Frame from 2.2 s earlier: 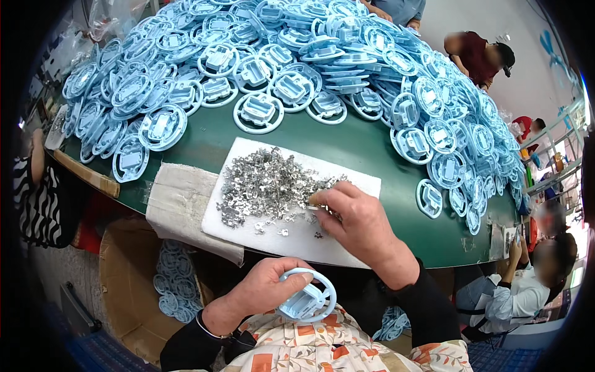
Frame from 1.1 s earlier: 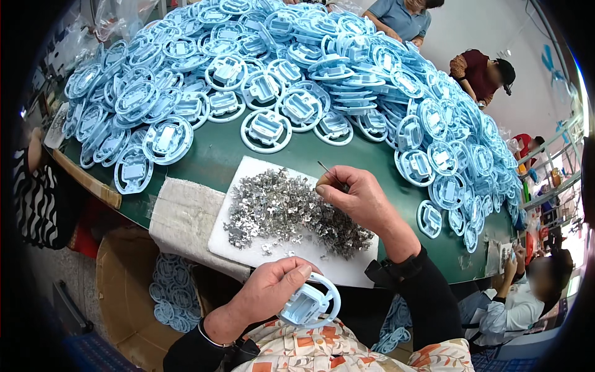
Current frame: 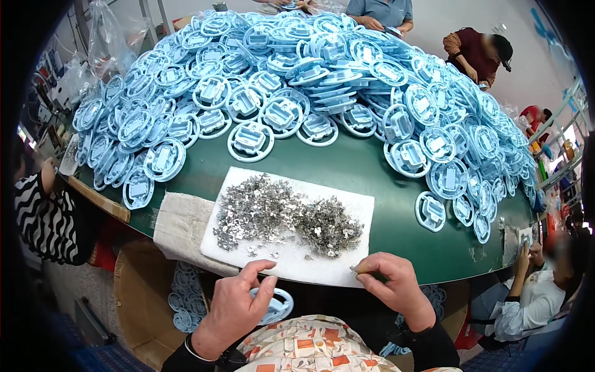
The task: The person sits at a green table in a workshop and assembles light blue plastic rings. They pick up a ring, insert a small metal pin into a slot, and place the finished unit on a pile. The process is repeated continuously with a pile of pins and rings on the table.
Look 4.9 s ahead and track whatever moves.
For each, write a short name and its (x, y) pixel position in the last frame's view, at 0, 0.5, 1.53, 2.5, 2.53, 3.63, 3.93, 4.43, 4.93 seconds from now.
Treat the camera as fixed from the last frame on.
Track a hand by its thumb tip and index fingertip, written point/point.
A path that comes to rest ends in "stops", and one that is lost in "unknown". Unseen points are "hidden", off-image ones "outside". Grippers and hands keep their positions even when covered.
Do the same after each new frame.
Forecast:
light blue plastic ring: (268, 306) (264, 296) (320, 278) (328, 280) (329, 277) (352, 276) stops
thin metal pick tool: (350, 268) (355, 287) (367, 275) hidden hidden hidden hidden hidden hidden
small metal clip: (353, 270) (352, 270) (348, 270) (353, 269) (355, 266) (375, 274) (367, 263) (362, 259) (358, 255)
left hand: (275, 278)/(272, 268) (273, 262)/(268, 258) (319, 247)/(326, 252) (343, 260)/(344, 250) (342, 257)/(343, 248) (356, 286)/(353, 252) (355, 278)/(346, 250) stops
right hand: (360, 277)/(361, 269) (362, 278)/(363, 274) (356, 280)/(357, 275) (360, 276)/(359, 270) (362, 275)/(360, 270) (379, 279)/(382, 273) (374, 269)/(376, 266) (371, 276)/(369, 264) (379, 280)/(369, 256)

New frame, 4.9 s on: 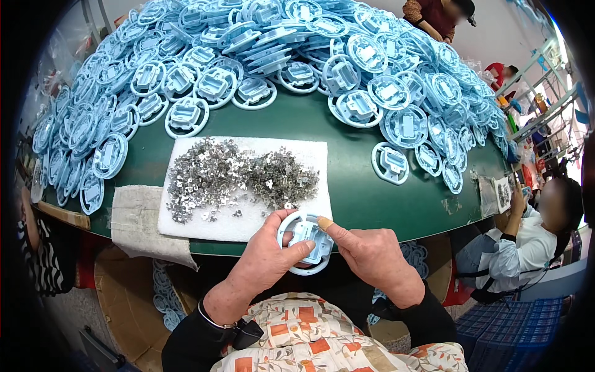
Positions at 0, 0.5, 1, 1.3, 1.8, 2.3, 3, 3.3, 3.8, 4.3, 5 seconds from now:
light blue plastic ring: (306, 243) (305, 243) (307, 243) (305, 244) (307, 245) (312, 262) (274, 237) (273, 241) (272, 216) (305, 261) (277, 273)
left hand: (312, 241)/(297, 215) (313, 243)/(297, 216) (314, 242)/(300, 215) (312, 245)/(299, 216) (297, 245)/(293, 208) (305, 248)/(318, 221) (272, 216)/(309, 215) (272, 224)/(307, 218) (269, 222)/(268, 207) (280, 226)/(290, 217) (278, 256)/(286, 245)
right hand: (342, 244)/(324, 219) (344, 244)/(326, 223) (345, 242)/(329, 227) (347, 243)/(323, 223) (329, 228)/(321, 231) (333, 238)/(329, 243) (335, 241)/(326, 223) (307, 253)/(300, 228) (301, 271)/(305, 234) (341, 263)/(339, 260) (283, 203)/(276, 192)

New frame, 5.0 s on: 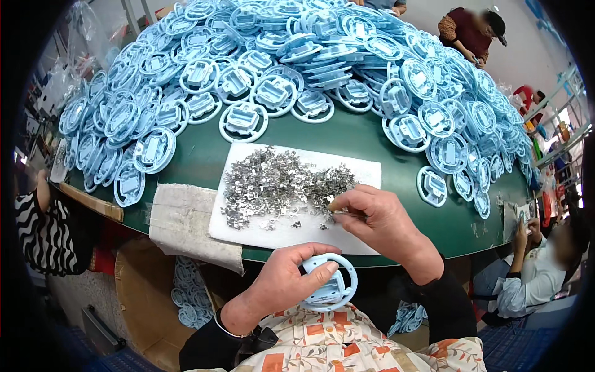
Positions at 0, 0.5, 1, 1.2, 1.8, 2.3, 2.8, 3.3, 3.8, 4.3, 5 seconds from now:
light blue plastic ring: (327, 283) (319, 282) (314, 268) (312, 271) (309, 285) (320, 269) (322, 260) (324, 255) (332, 260) (330, 276) (317, 299)
thin metal pick tool: (342, 213) (288, 218) (345, 218) (344, 229) (318, 228) (359, 227) (354, 242) (349, 256) (369, 249) (391, 241) (339, 254)
small metal clip: hidden hidden (324, 225) (334, 236) (333, 234) (332, 232) (356, 236) hidden hidden hidden hidden
left hand: (332, 267)/(337, 257) (322, 265)/(328, 258) (301, 240)/(317, 236) (300, 245)/(314, 239) (306, 258)/(317, 259) (329, 240)/(328, 235) (324, 250)/(323, 226) (325, 247)/(315, 227) (327, 252)/(320, 231) (321, 259)/(334, 238) (312, 280)/(325, 258)
right hand: (342, 218)/(337, 207) (303, 216)/(300, 207) (338, 228)/(340, 218) (345, 238)/(347, 230) (327, 231)/(328, 224) (338, 238)/(342, 229) (360, 239)/(363, 237) (344, 251)/(349, 246) (356, 244)/(358, 235) (363, 248)/(347, 247) (347, 267)/(344, 252)

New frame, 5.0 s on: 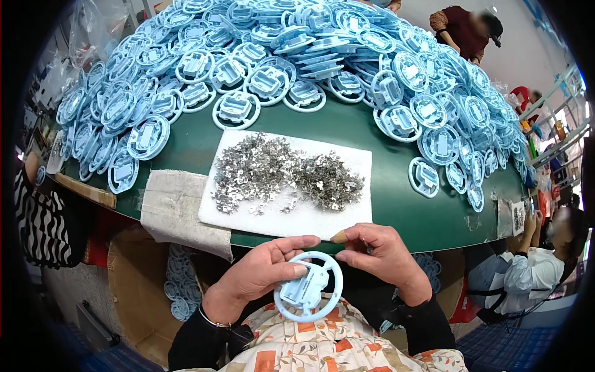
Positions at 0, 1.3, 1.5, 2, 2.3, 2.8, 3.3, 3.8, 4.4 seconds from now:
light blue plastic ring: (308, 286) (278, 273) (288, 269) (304, 251) stops
thin metal pick tool: (331, 241) (296, 245) (324, 224) (351, 234) (329, 238) (334, 239) hidden hidden (344, 222)
small metal clip: hidden (278, 230) (296, 233) (326, 239) hidden hidden hidden hidden hidden
left hand: (303, 266)/(317, 245) (271, 233)/(285, 236) (291, 237)/(297, 238) (293, 227)/(306, 217) (292, 225)/(304, 217) (291, 225)/(304, 217) (291, 224)/(304, 217) (292, 225)/(303, 217) (288, 228)/(306, 219)
right hand: (339, 254)/(336, 239) (287, 234)/(286, 225) (304, 232)/(306, 226) (330, 242)/(333, 238) (319, 241)/(323, 235) (340, 244)/(331, 226) (345, 254)/(324, 234) (340, 251)/(330, 241) (335, 239)/(335, 233)

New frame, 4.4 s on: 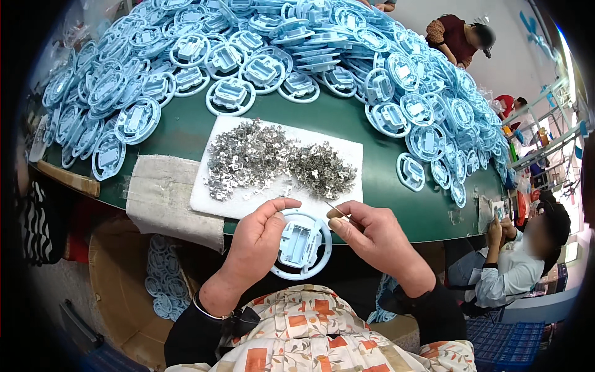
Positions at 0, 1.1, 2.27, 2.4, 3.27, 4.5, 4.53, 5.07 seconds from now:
light blue plastic ring: (230, 97) (230, 97) (230, 97) (230, 97) (338, 172) (303, 267) (302, 267) (302, 255)
thin metal pick tool: (338, 211) (338, 213) (373, 211) (371, 214) (365, 190) (291, 199) (289, 199) (325, 214)
small metal clip: hidden hidden hidden hidden hidden (286, 194) (286, 193) (307, 207)
left hand: (283, 218)/(299, 209) (302, 241)/(323, 228) (124, 208)/(126, 202) (189, 134)/(187, 124) (328, 198)/(359, 122) (311, 248)/(312, 251) (310, 248)/(311, 251) (306, 212)/(307, 218)
right hand: (331, 228)/(329, 223) (320, 235)/(330, 230) (374, 212)/(372, 219) (372, 212)/(370, 219) (380, 196)/(364, 186) (303, 203)/(300, 194) (301, 202)/(298, 193) (320, 217)/(320, 207)

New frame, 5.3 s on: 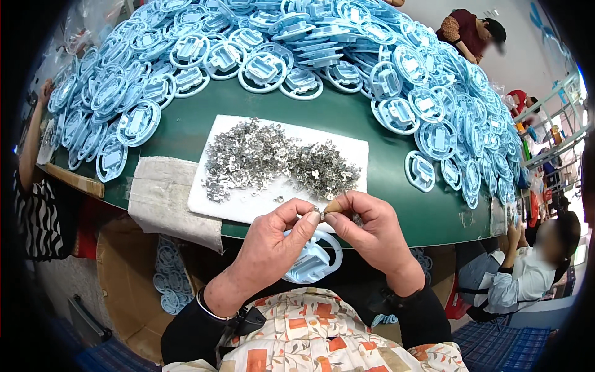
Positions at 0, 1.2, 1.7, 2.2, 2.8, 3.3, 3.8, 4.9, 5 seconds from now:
light blue plastic ring: (311, 257) (306, 244) (305, 245) (306, 243) (332, 260) (305, 241) (313, 240) (317, 256) (316, 256)
thin metal pick tool: (329, 218) (349, 218) hidden hidden (358, 221) hidden hidden (375, 202) (367, 195)
left hand: (315, 218)/(316, 220) (310, 220)/(311, 211) (306, 215)/(310, 211) (306, 215)/(311, 211) (328, 245)/(336, 219) (303, 224)/(332, 213) (329, 238)/(343, 215) (313, 236)/(317, 233) (310, 235)/(314, 232)
right hand: (330, 220)/(331, 213) (348, 229)/(344, 213) (347, 250)/(330, 232) (344, 247)/(332, 235) (354, 236)/(343, 232) (346, 254)/(339, 228) (339, 262)/(336, 233) (373, 205)/(374, 197) (368, 199)/(368, 192)

